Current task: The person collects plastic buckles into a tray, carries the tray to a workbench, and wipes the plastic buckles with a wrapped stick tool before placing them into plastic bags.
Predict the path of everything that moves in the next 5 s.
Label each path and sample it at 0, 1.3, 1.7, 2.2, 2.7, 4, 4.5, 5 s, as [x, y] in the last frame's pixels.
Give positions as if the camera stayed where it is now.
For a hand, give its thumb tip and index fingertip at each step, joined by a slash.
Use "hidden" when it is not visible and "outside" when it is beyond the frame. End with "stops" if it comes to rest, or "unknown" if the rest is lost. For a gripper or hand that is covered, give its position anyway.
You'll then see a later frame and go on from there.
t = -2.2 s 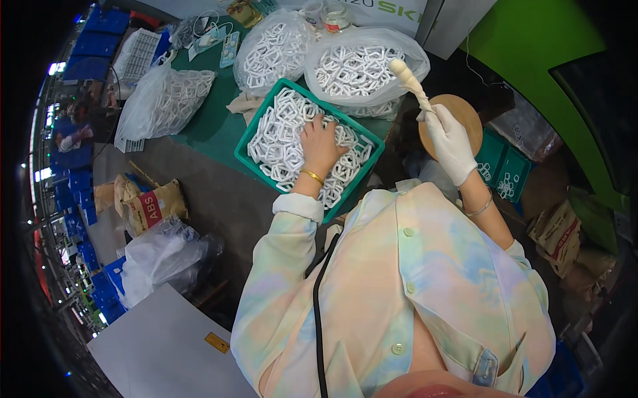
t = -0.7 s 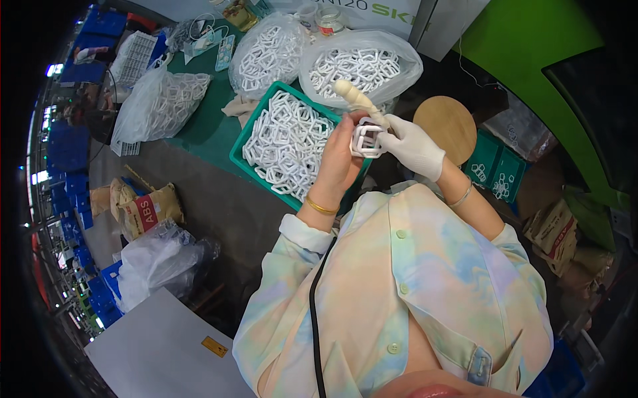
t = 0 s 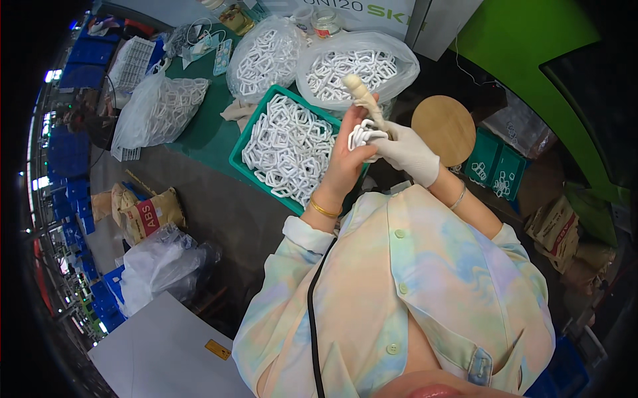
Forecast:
wrapped stick tool: [368, 101] [380, 103] [361, 103] [382, 103] [373, 88] [364, 114] [379, 105] [410, 77]
bunch of white plastic buckles: [366, 138] [343, 115] [367, 129] [334, 122] [354, 130] [347, 104] [333, 101] [332, 86]
left hand: [374, 143]/[365, 98] [337, 109]/[342, 97] [359, 128]/[362, 109] [338, 107]/[348, 98] [357, 109]/[372, 96] [343, 108]/[350, 85] [333, 104]/[342, 82] [332, 92]/[331, 65]
right hand: [370, 135]/[367, 132] [383, 142]/[387, 124] [373, 142]/[381, 127] [395, 131]/[394, 127] [378, 124]/[385, 112] [395, 129]/[394, 131] [399, 131]/[397, 133] [424, 104]/[419, 112]

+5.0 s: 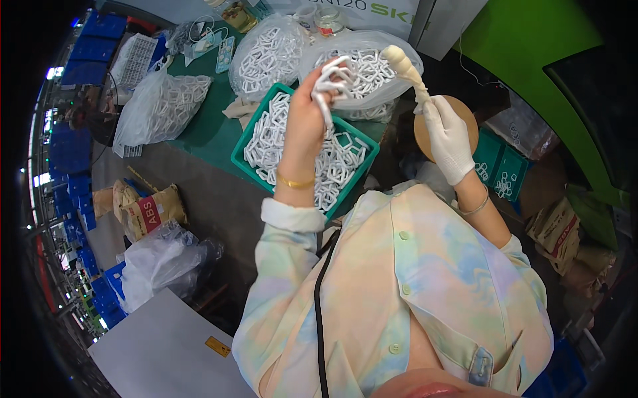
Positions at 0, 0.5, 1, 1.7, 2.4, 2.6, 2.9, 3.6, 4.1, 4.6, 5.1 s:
wrapped stick tool: [413, 77] [434, 72] [429, 80] [417, 86] [413, 88] [414, 89] [419, 89] [402, 96] [376, 111] [375, 90] [369, 119]
bunch of white plastic buckles: [334, 85] [328, 27] hidden hidden hidden hidden hidden hidden hidden hidden hidden
bunch of white plastic buckles: hidden hidden hidden hidden hidden hidden [354, 150] [336, 131] [340, 114] [367, 120] [339, 116]
left hand: [333, 91]/[333, 63] [324, 30]/[324, 18] [327, 148]/[329, 133] [340, 155]/[336, 144] [341, 138]/[339, 135] [339, 139]/[339, 137] [348, 144]/[348, 141] [334, 135]/[332, 125] [336, 113]/[339, 100] [369, 122]/[365, 103] [343, 101]/[352, 95]
right hand: [427, 104]/[421, 111] [443, 100]/[436, 107] [439, 106]/[433, 112] [428, 112]/[424, 117] [427, 114]/[422, 121] [427, 114]/[423, 122] [430, 114]/[425, 121] [415, 121]/[413, 126] [391, 132]/[388, 137] [379, 128]/[383, 125] [389, 136]/[388, 135]

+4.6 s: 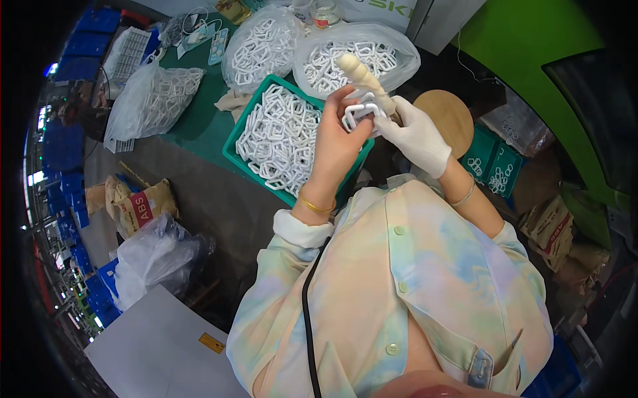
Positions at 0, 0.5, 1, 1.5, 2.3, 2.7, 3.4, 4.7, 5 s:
wrapped stick tool: [371, 83] [365, 113] [364, 76] [386, 63] [424, 66] [429, 65] [421, 71] [406, 76] [407, 78]
bunch of white plastic buckles: [362, 113] [334, 109] [351, 114] [355, 103] [321, 71] [321, 27] hidden hidden hidden
left hand: [365, 115]/[361, 96] [338, 93]/[348, 87] [356, 101]/[368, 91] [350, 103]/[360, 83] [302, 78]/[325, 44] [319, 26]/[325, 6] [310, 161]/[318, 141] [344, 142]/[342, 134] [349, 146]/[349, 139]
right hand: [374, 121]/[379, 118] [385, 130]/[384, 128] [370, 114]/[387, 94] [388, 102]/[396, 97] [432, 97]/[422, 107] [437, 95]/[427, 104] [429, 100]/[421, 106] [418, 105]/[411, 116] [418, 105]/[409, 113]

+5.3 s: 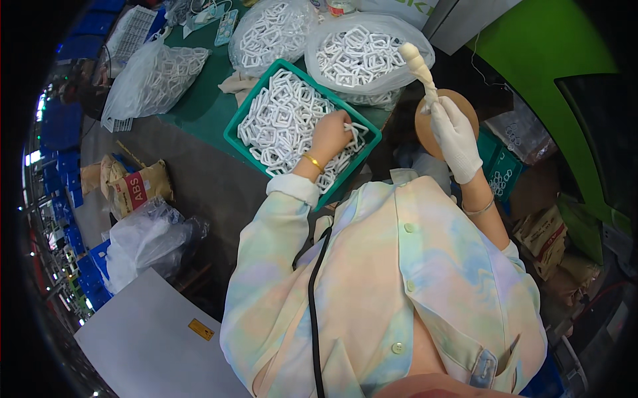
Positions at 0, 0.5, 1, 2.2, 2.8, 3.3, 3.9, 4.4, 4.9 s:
wrapped stick tool: [424, 76] [372, 99] [390, 69] [395, 61] [419, 64] [445, 66] [441, 71] [431, 75] [429, 76]
bunch of white plastic buckles: [354, 134] [348, 99] [378, 103] [375, 97] [361, 81] [352, 28] hidden hidden hidden
left hand: [349, 130]/[346, 123] [349, 105]/[355, 91] [376, 103]/[380, 87] [375, 93]/[390, 82] [348, 83]/[357, 63] [313, 23]/[330, 2] [340, 151]/[346, 134] [336, 138]/[339, 126] [329, 132]/[333, 129]
right hand: [433, 105]/[423, 111] [394, 124]/[390, 128] [390, 113]/[396, 110] [388, 104]/[408, 91] [419, 101]/[425, 100] [440, 99]/[445, 100] [438, 102]/[441, 103] [430, 106]/[435, 106] [430, 108]/[434, 107]

